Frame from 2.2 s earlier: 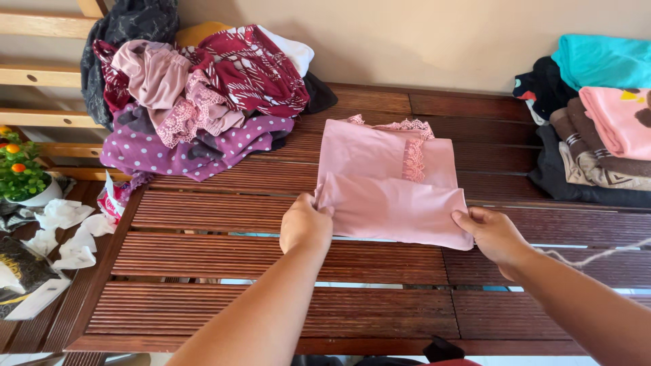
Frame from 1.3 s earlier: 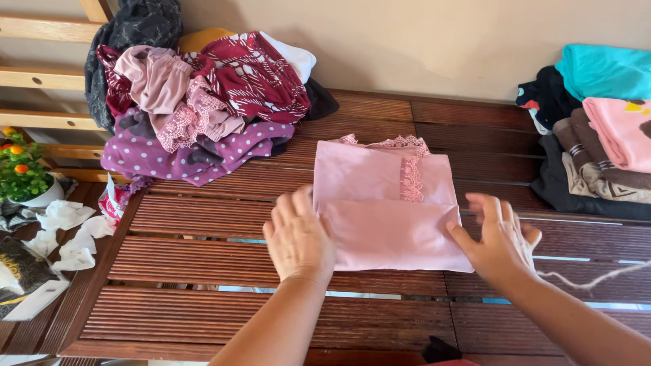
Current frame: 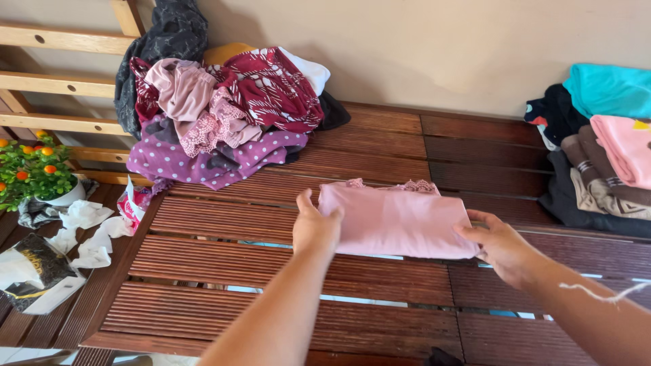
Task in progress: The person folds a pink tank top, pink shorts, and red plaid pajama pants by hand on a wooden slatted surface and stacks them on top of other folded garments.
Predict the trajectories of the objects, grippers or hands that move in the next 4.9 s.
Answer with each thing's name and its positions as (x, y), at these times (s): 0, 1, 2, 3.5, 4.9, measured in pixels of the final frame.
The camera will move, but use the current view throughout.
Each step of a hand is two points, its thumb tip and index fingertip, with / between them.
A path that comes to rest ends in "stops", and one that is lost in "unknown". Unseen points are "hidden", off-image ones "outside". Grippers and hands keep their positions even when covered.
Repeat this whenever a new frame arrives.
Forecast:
pink lace-trimmed tank top: (397, 221) (385, 216) (406, 216) outside hidden
left hand: (340, 210)/(311, 193) (379, 224)/(362, 187) (355, 223)/(336, 210) outside (207, 159)/(204, 142)
right hand: (455, 226)/(460, 216) (408, 239)/(410, 201) (452, 241)/(459, 234) unknown

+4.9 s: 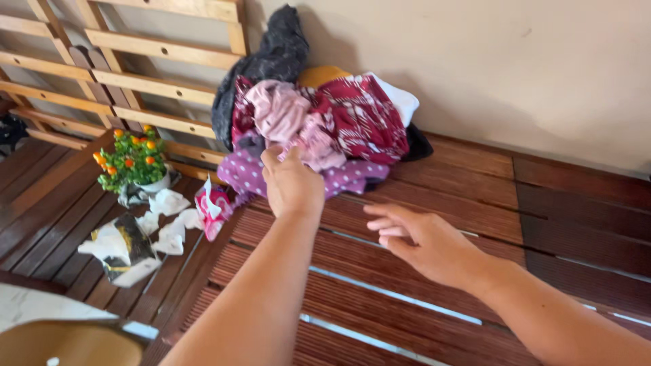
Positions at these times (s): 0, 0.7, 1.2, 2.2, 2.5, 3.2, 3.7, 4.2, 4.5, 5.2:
pink lace-trimmed shorts: (292, 122) (353, 189) (518, 248) (451, 271) (435, 265) (462, 311) outside (482, 212) (480, 213) (489, 212)
left hand: (308, 174)/(306, 157) (465, 228)/(472, 230) (450, 236)/(430, 241) (402, 248)/(396, 228) (394, 294)/(406, 262) (403, 202)/(398, 203) (504, 1)/outside (411, 287)/(423, 270) (418, 284)/(428, 272) (447, 236)/(450, 234)
right hand: (387, 242)/(368, 205) (443, 182)/(408, 195) (584, 172)/(537, 164) (492, 266)/(484, 239) (488, 317)/(462, 274) (531, 277)/(507, 241) outside (565, 297)/(579, 268) (577, 286)/(581, 289) (578, 255)/(570, 242)

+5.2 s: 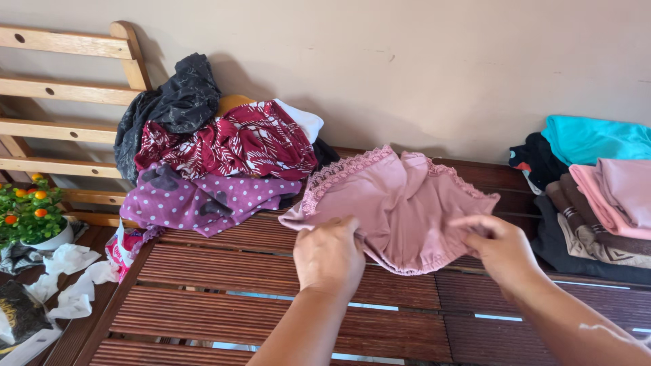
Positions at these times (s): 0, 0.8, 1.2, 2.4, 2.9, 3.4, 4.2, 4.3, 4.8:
pink lace-trimmed shorts: (397, 210) (425, 190) (438, 149) (440, 157) (399, 228) (400, 263) (400, 220) (401, 227) (399, 226)
left hand: (349, 237)/(353, 235) (427, 128)/(402, 100) (428, 182)/(431, 161) (390, 54)/(396, 46) (372, 277)/(380, 258) (369, 334)/(371, 311) (346, 188)/(342, 166) (364, 201)/(356, 169) (395, 283)/(387, 244)
right hand: (463, 236)/(457, 226) (454, 137)/(442, 122) (503, 87)/(501, 89) (512, 112)/(512, 91) (472, 277)/(456, 254) (465, 312)/(452, 306) (449, 213)/(451, 192) (437, 226)/(436, 205) (423, 289)/(423, 244)

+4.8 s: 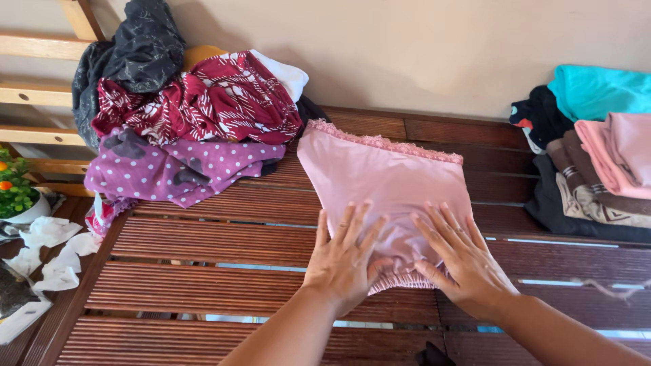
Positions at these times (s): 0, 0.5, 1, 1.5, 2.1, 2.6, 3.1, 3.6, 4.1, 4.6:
pink lace-trimmed shorts: (392, 198) (398, 212) (398, 222) (397, 222) (387, 243) (388, 250) (382, 258) (380, 257) (369, 232) (405, 245)
left hand: (387, 262)/(379, 218) (369, 303)/(383, 273) (356, 299)/(373, 286) (357, 189)/(348, 183) (351, 268)/(372, 235) (356, 262)/(361, 270) (315, 248)/(278, 235) (314, 243)/(287, 238) (295, 220)/(273, 214) (366, 195)/(348, 170)
right hand: (418, 267)/(418, 217) (437, 330)/(422, 273) (465, 311)/(455, 282) (508, 201)/(496, 195) (482, 273)/(459, 249) (490, 264)/(483, 271) (414, 287)/(413, 254) (401, 316)/(394, 263) (429, 257)/(415, 235) (411, 365)/(378, 311)

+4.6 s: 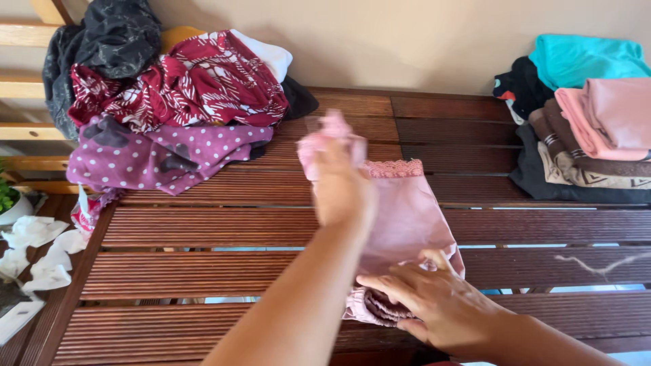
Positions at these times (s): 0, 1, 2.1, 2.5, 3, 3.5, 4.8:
pink lace-trimmed shorts: (392, 219) (394, 199) (381, 217) (383, 220) (371, 233) (385, 226) (571, 74)
left hand: (352, 172)/(334, 149) (374, 167)/(343, 161) (382, 261)/(366, 200) (350, 259)/(357, 221) (319, 229)/(287, 206) (338, 212)/(318, 203) (546, 84)/(540, 59)
right hand: (401, 331)/(368, 283) (459, 177)/(444, 178) (402, 239)/(402, 198) (427, 237)/(447, 216) (412, 239)/(424, 232) (424, 225)/(418, 232) (643, 85)/(618, 94)

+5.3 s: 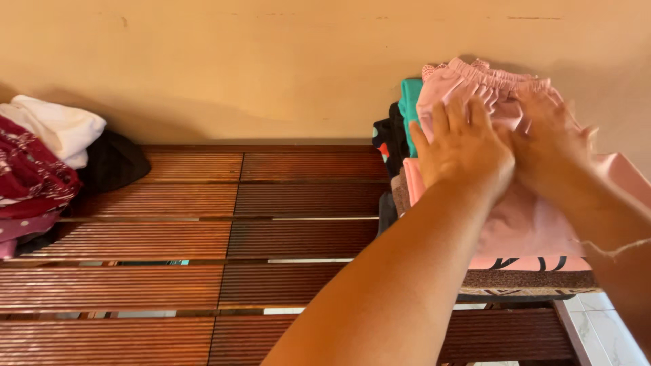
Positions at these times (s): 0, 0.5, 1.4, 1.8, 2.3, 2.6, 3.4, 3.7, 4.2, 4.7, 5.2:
pink lace-trimmed shorts: (493, 107) (470, 109) stops
red plaid pajama pants: (33, 170) (33, 170) (33, 170) outside (192, 266) (165, 300) (189, 258) (211, 239) (151, 226) (138, 205) (189, 249)
left hand: (487, 135)/(465, 107) (459, 212)/(440, 166) outside outside outside outside outside/(6, 296) (6, 233)/(46, 233) outside outside outside
right hand: (506, 128)/(526, 91) (462, 166)/(465, 136) (10, 364)/(31, 330) outside/(4, 272) (55, 244)/(84, 208) (113, 180)/(106, 130) (103, 101)/(107, 24) (163, 164)/(145, 72) (184, 139)/(221, 119) (191, 117)/(200, 106) (335, 180)/(339, 192)

